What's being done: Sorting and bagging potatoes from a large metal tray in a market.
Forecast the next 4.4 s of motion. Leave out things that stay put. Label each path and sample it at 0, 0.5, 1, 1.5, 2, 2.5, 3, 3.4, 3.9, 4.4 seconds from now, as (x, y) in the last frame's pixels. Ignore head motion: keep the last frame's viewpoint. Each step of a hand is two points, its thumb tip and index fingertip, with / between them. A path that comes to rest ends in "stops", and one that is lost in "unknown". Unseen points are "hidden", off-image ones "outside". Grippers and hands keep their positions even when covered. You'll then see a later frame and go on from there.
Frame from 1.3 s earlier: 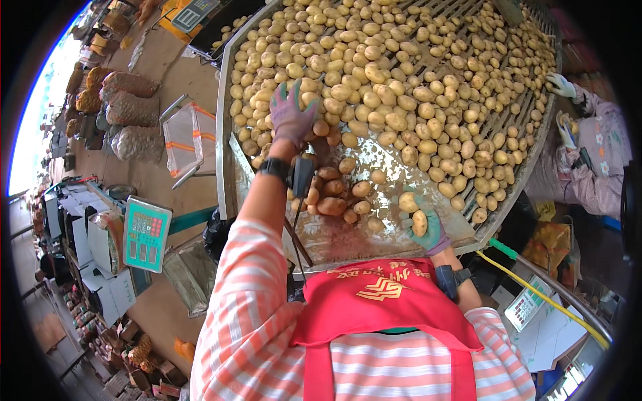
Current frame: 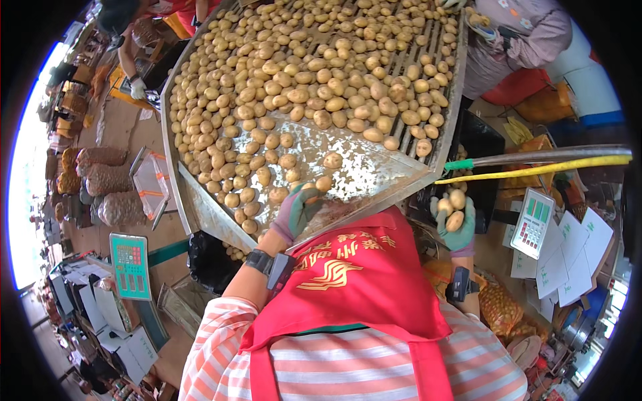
yellow potato: hidden hidden (298, 186) (284, 195) (375, 198) (440, 248) (377, 224) (445, 278) hidden hidden
yellow potato: hidden hidden hidden hidden hidden (278, 171) (361, 197) (450, 267) hidden hidden
left hand: (317, 195)/(322, 194) (298, 208)/(299, 194) (296, 219)/(296, 205) (290, 202)/(277, 183) (287, 184)/(282, 175) (286, 176)/(274, 156) (344, 200)/(348, 189) (282, 201)/(287, 198) (295, 217)/(290, 206) (286, 233)/(272, 223)
right hand: (467, 201)/(446, 197) (369, 148)/(369, 134) (337, 170)/(335, 157) (473, 203)/(462, 200) (372, 182)/(363, 185) (448, 229)/(441, 230) (381, 204)/(372, 190) (449, 267)/(447, 261) (437, 217)/(434, 212) (328, 184)/(316, 166)

